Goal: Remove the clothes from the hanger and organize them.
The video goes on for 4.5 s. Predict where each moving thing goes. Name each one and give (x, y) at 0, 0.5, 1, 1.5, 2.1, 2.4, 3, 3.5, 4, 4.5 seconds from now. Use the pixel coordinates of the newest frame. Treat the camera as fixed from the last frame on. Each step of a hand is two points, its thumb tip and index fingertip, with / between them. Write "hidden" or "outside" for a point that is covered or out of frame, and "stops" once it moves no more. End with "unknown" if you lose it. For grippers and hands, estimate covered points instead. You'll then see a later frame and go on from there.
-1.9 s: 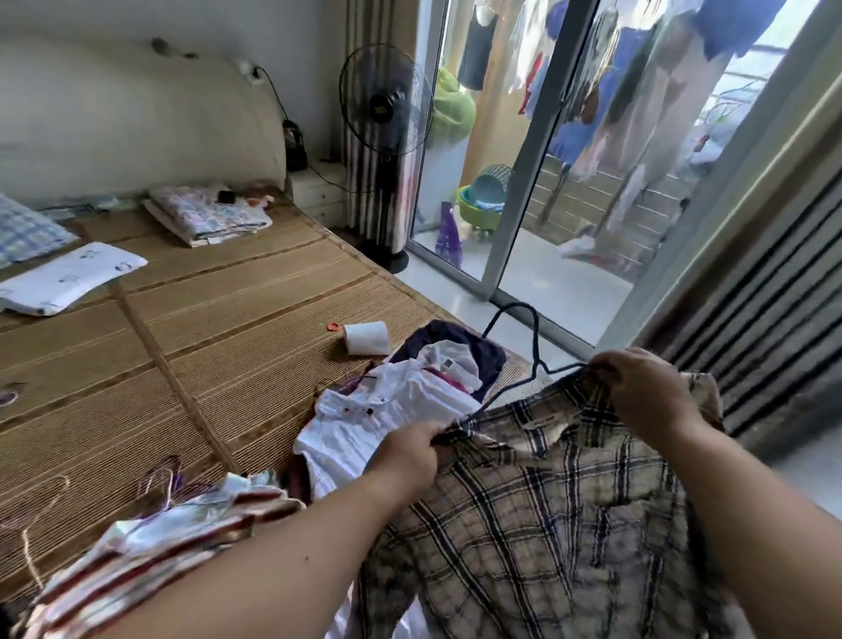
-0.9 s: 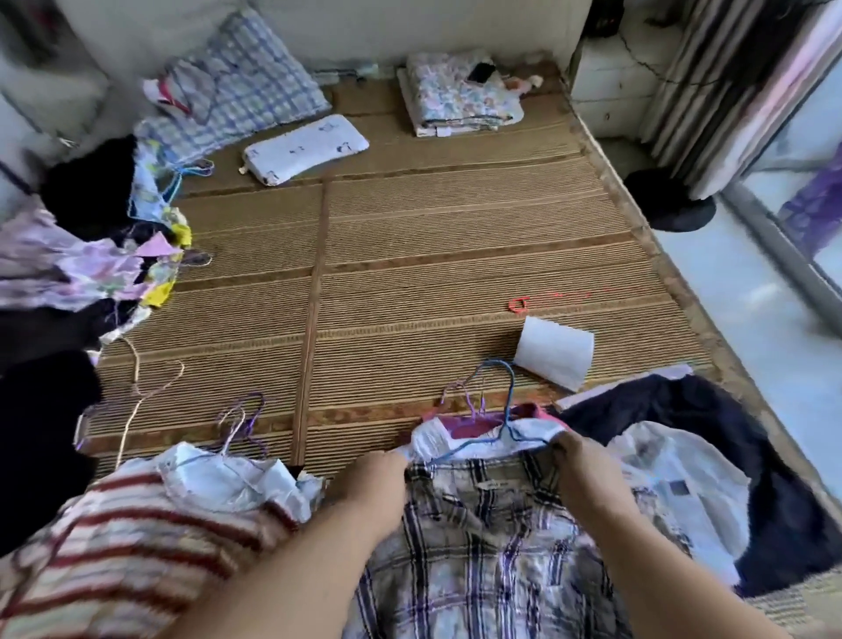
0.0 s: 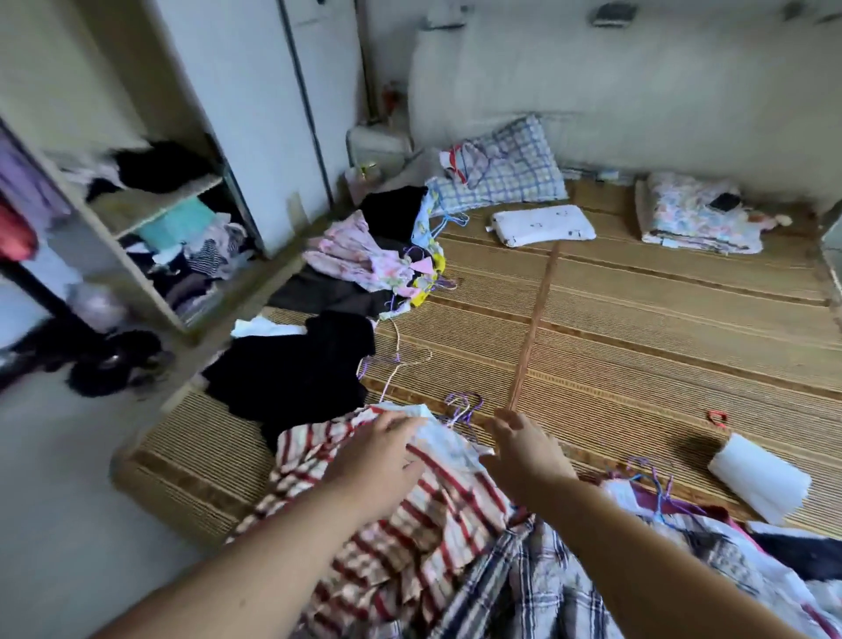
black T-shirt on purple hanger: (296, 375) (296, 375) (296, 375) (296, 375) (296, 375) (318, 373) (239, 295) (130, 254) (18, 465) (133, 533)
left hand: (424, 456)/(428, 411) (66, 466)/(88, 421) (114, 367)/(133, 341) (233, 347)/(252, 336) (301, 371)/(321, 358) (302, 366)/(321, 357) (265, 247)/(285, 237) (184, 217)/(204, 231) (182, 367)/(197, 376) (241, 438)/(259, 444)
right hand: (477, 452)/(474, 412) (183, 471)/(200, 434) (189, 374)/(208, 353) (301, 353)/(323, 342) (352, 372)/(356, 378) (352, 373)/(353, 370) (276, 285)/(268, 275) (220, 254)/(220, 245) (210, 479)/(222, 466) (317, 530)/(335, 527)

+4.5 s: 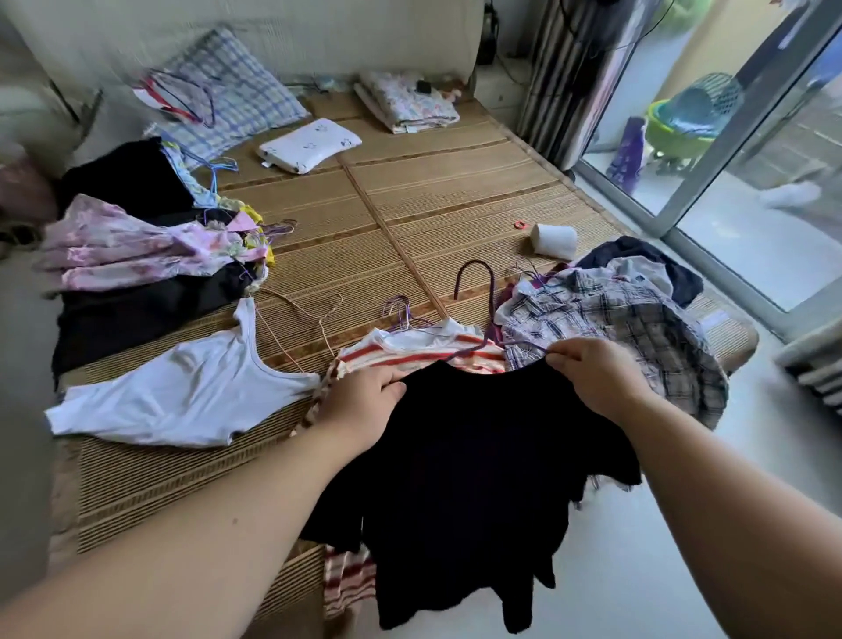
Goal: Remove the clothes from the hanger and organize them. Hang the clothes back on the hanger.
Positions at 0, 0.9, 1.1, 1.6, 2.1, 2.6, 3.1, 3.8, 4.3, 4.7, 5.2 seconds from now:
black T-shirt on purple hanger: (467, 474) (393, 373) (403, 363) (403, 363) (403, 363) (403, 363) hidden hidden hidden hidden hidden
white tank top on pink hanger: (184, 391) (184, 391) (184, 391) (186, 387) (159, 358) (23, 400) outside outside outside outside outside
left hand: (406, 379)/(415, 376) (365, 348)/(370, 352) (349, 336)/(347, 331) (324, 343)/(331, 343) (264, 295)/(225, 264) outside unknown
right hand: (545, 356)/(542, 352) (436, 334)/(438, 337) (405, 330)/(415, 335) (339, 350)/(347, 339) (247, 317)/(245, 311) outside outside outside outside outside outside

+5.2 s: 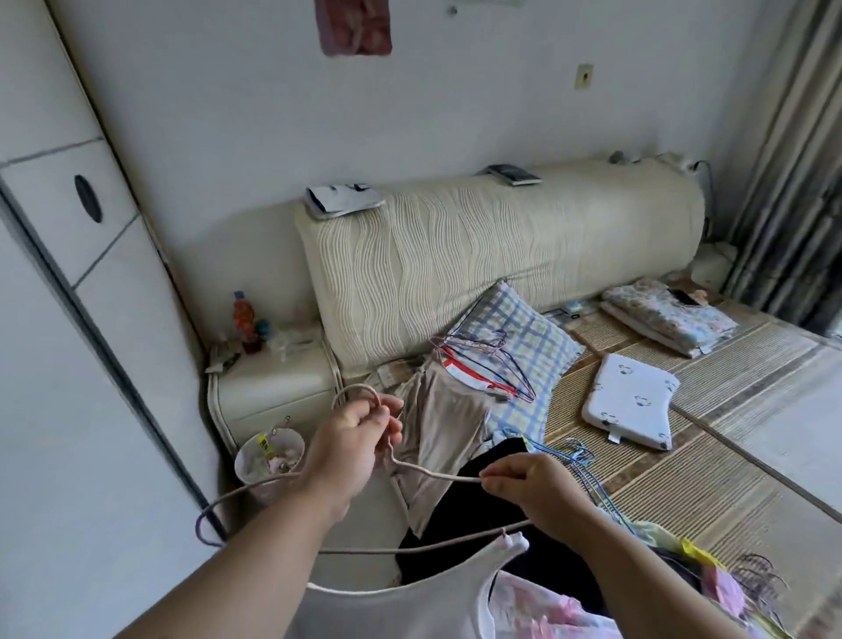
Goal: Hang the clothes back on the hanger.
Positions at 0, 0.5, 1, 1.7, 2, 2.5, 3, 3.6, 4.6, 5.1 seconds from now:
white tank top on pink hanger: (401, 609) (429, 438) (446, 414) (478, 425) (452, 380) (417, 355) (296, 407) (118, 545) hidden hidden
beige and red camisoles on hangers: (441, 428) (441, 428) (441, 428) (462, 416) (469, 385) (443, 349) (323, 375) (179, 508) hidden hidden
left hand: (384, 407)/(404, 409) (427, 318)/(438, 314) (462, 329)/(470, 327) (461, 341)/(464, 342) (461, 311)/(466, 303) (423, 262)/(423, 261) (275, 211)/(278, 207) outside unknown
right hand: (480, 485)/(480, 483) (477, 363)/(479, 361) (501, 367)/(516, 362) (507, 360)/(504, 361) (496, 336)/(495, 339) (460, 311)/(456, 316) (349, 296)/(338, 308) (241, 344)/(231, 371) unknown

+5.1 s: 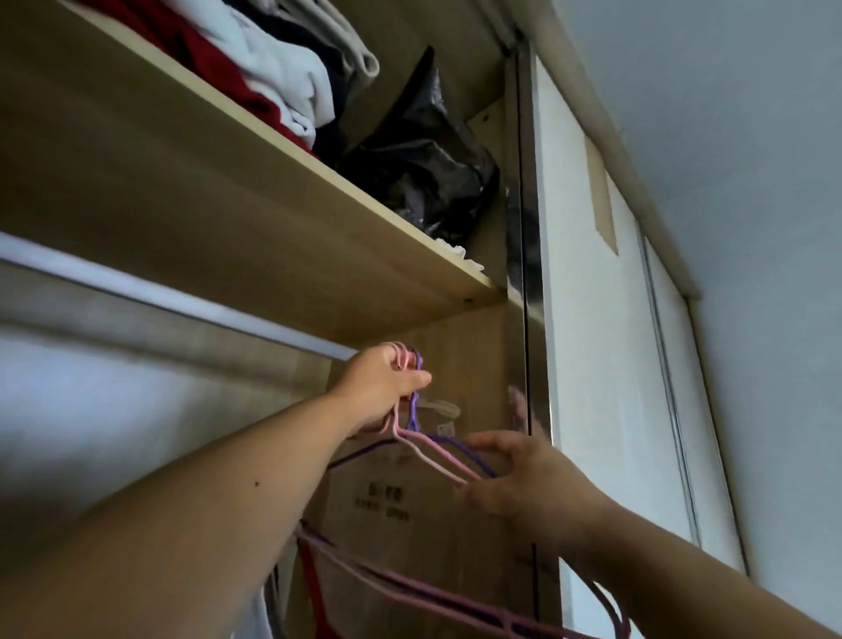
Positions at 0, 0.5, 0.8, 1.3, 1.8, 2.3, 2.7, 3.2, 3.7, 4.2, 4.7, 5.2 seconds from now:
white tank top on pink hanger: (263, 613) (285, 501) (296, 498) (290, 505) (348, 583) stops
beige and red camisoles on hangers: (329, 606) (329, 494) (333, 492) (330, 509) (348, 535) stops
left hand: (432, 377)/(423, 375) (395, 342)/(375, 338) (390, 366)/(366, 345) (390, 380)/(378, 356) (432, 407)/(429, 349) unknown
right hand: (452, 492)/(449, 446) (396, 407)/(405, 374) (386, 422)/(396, 396) (383, 435)/(396, 407) (434, 443)/(441, 373) unknown

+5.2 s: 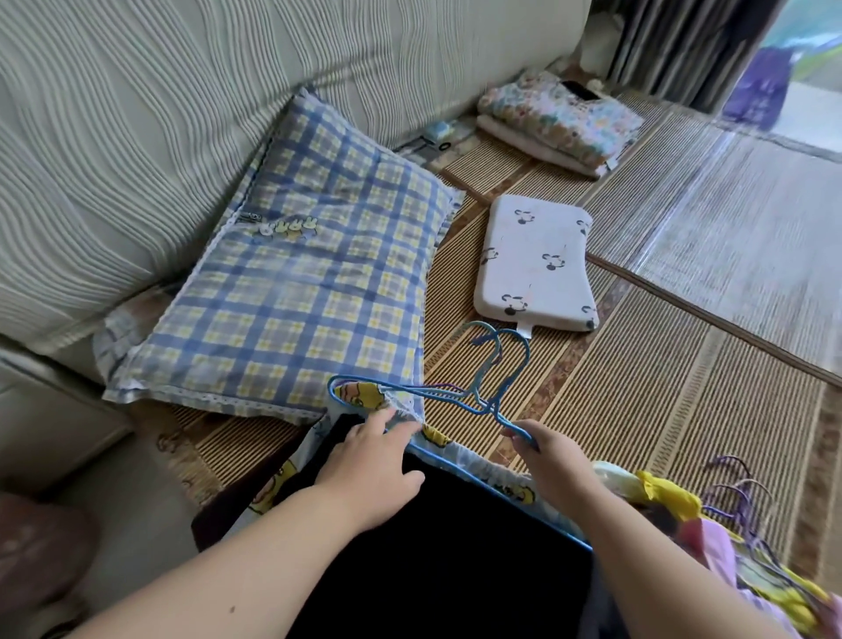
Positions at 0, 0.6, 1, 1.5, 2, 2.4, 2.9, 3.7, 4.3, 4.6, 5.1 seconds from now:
black shorts and cartoon-print pants on blue hangers: (441, 560) (413, 572) outside hidden hidden hidden hidden hidden hidden hidden hidden
left hand: (422, 465)/(421, 413) (453, 329)/(414, 267) outside unknown
right hand: (509, 432)/(499, 436) (443, 399)/(443, 397) outside unknown

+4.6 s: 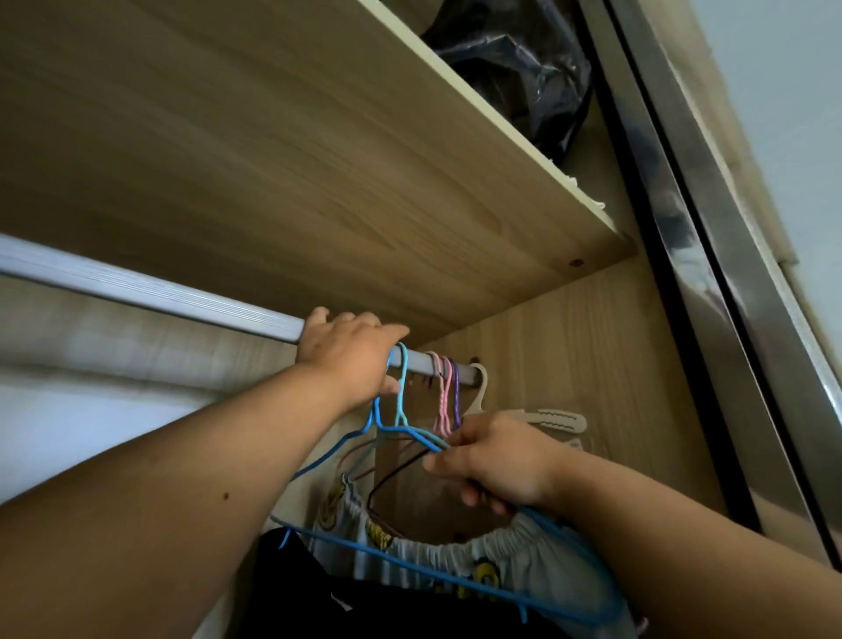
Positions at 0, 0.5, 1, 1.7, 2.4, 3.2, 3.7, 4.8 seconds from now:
black shorts and cartoon-print pants on blue hangers: (401, 609) outside stops
left hand: (407, 375)/(407, 319) (478, 423)/(483, 351) unknown
right hand: (419, 458)/(436, 472) (534, 430)/(521, 365) unknown

